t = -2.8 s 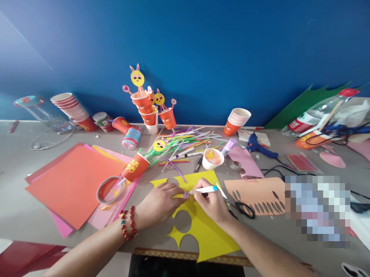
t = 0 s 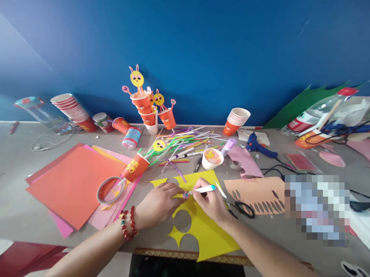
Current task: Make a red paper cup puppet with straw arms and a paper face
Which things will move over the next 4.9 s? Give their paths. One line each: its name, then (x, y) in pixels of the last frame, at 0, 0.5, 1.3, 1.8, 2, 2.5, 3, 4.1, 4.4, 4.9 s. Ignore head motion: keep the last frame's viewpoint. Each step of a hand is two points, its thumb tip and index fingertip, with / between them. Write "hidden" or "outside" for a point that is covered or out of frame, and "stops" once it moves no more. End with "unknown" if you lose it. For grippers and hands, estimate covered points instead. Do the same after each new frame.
white marker with teal end: (203, 189) (202, 191) (201, 191) (201, 191) (201, 191) (202, 191) (202, 190) (227, 190) (234, 189) (230, 191)
teal marker cap: hidden hidden hidden hidden hidden hidden hidden hidden (181, 190) (196, 193)
small pink paper cutout with blue heart: (186, 195) (186, 195) (186, 195) (186, 195) (186, 195) (185, 195) (185, 195) (200, 199) stops
left hand: (181, 204)/(189, 200) (181, 203)/(190, 200) (182, 203)/(189, 201) (182, 203)/(189, 201) (181, 203)/(189, 201) (181, 203)/(189, 201) (181, 203)/(189, 201) (180, 190)/(184, 193) (190, 191)/(186, 191) (201, 194)/(204, 186)
right hand: (194, 189)/(196, 196) (193, 191)/(195, 196) (191, 191)/(193, 196) (191, 191)/(193, 197) (191, 192)/(194, 197) (192, 191)/(195, 197) (193, 192)/(196, 197) (212, 184)/(212, 190) (216, 184)/(216, 190) (213, 188)/(212, 193)

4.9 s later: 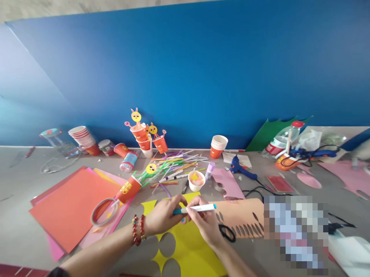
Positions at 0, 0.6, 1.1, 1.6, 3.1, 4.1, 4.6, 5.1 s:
white marker with teal end: (200, 208) (197, 213) (184, 219) (186, 208) (182, 183) stops
teal marker cap: (177, 212) (174, 215) (165, 220) (169, 215) (172, 190) stops
red cup puppet with green straws and yellow face: (129, 189) (129, 189) (129, 189) (129, 189) (129, 189) (132, 186) (140, 199) (134, 202)
left hand: (184, 213)/(186, 206) (187, 211)/(187, 207) (179, 212)/(180, 219) (179, 210)/(175, 215) (183, 219)/(184, 218) (134, 190)/(128, 173) (142, 203)/(134, 186) (177, 227)/(180, 216)
right hand: (189, 206)/(190, 211) (197, 202)/(193, 212) (182, 209)/(185, 229) (198, 195)/(193, 205) (189, 196)/(192, 207) (185, 199)/(189, 209) (185, 199)/(190, 209) (186, 206)/(189, 213)

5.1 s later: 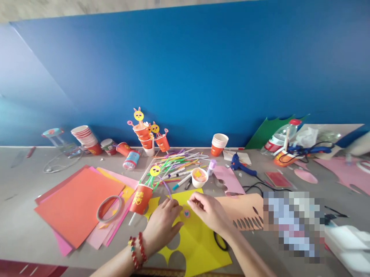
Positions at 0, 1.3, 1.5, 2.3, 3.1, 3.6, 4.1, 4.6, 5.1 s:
roll of white tape: (110, 209) (110, 209) (110, 209) (110, 209) (110, 209) (112, 209) (143, 204) (187, 197) (182, 194)
left hand: (181, 221)/(183, 211) (188, 213)/(189, 211) (189, 212)/(190, 212) (189, 215)/(190, 213) (183, 205)/(186, 204) (112, 216)/(113, 209) unknown
right hand: (190, 201)/(192, 207) (195, 203)/(195, 208) (195, 203)/(194, 208) (194, 201)/(196, 208) (195, 201)/(197, 208) (194, 202)/(196, 208) (195, 199)/(195, 204) (195, 208)/(194, 198) (192, 204)/(192, 207)

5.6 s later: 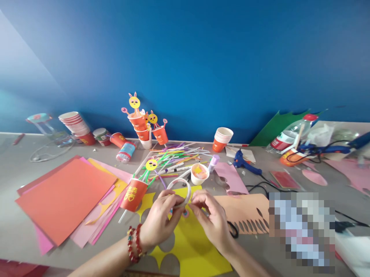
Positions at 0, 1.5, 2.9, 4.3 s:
roll of white tape: (179, 193) (171, 192) (188, 239) (188, 239)
small pink paper cutout with blue heart: (186, 213) (186, 213) hidden (186, 199)
left hand: (181, 207)/(185, 208) (168, 202)/(170, 206) (183, 206)/(187, 205) (185, 200)/(182, 205)
right hand: (193, 204)/(193, 208) (206, 194)/(205, 197) (198, 196)/(195, 189) (192, 202)/(193, 205)

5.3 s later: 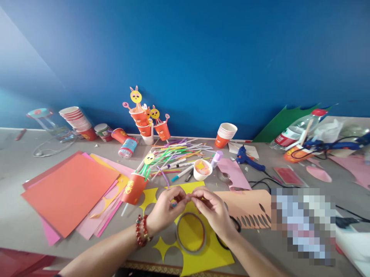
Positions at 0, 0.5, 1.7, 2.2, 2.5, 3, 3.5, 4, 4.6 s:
roll of white tape: (191, 233) (191, 233) (191, 233) (192, 232) (191, 218) (184, 192) (186, 190) (188, 191) (189, 190)
left hand: (187, 198)/(186, 203) (189, 199)/(187, 205) (182, 195)/(184, 194) (188, 253)/(189, 238) (186, 233)/(187, 235) (188, 202)/(190, 204) stops
right hand: (193, 197)/(191, 200) (191, 200)/(194, 199) (195, 194)/(197, 199) (196, 194)/(198, 200) (202, 195)/(201, 198) (197, 201)/(194, 195) (199, 198)/(198, 195) (198, 202)/(198, 203) (199, 202)/(198, 207)

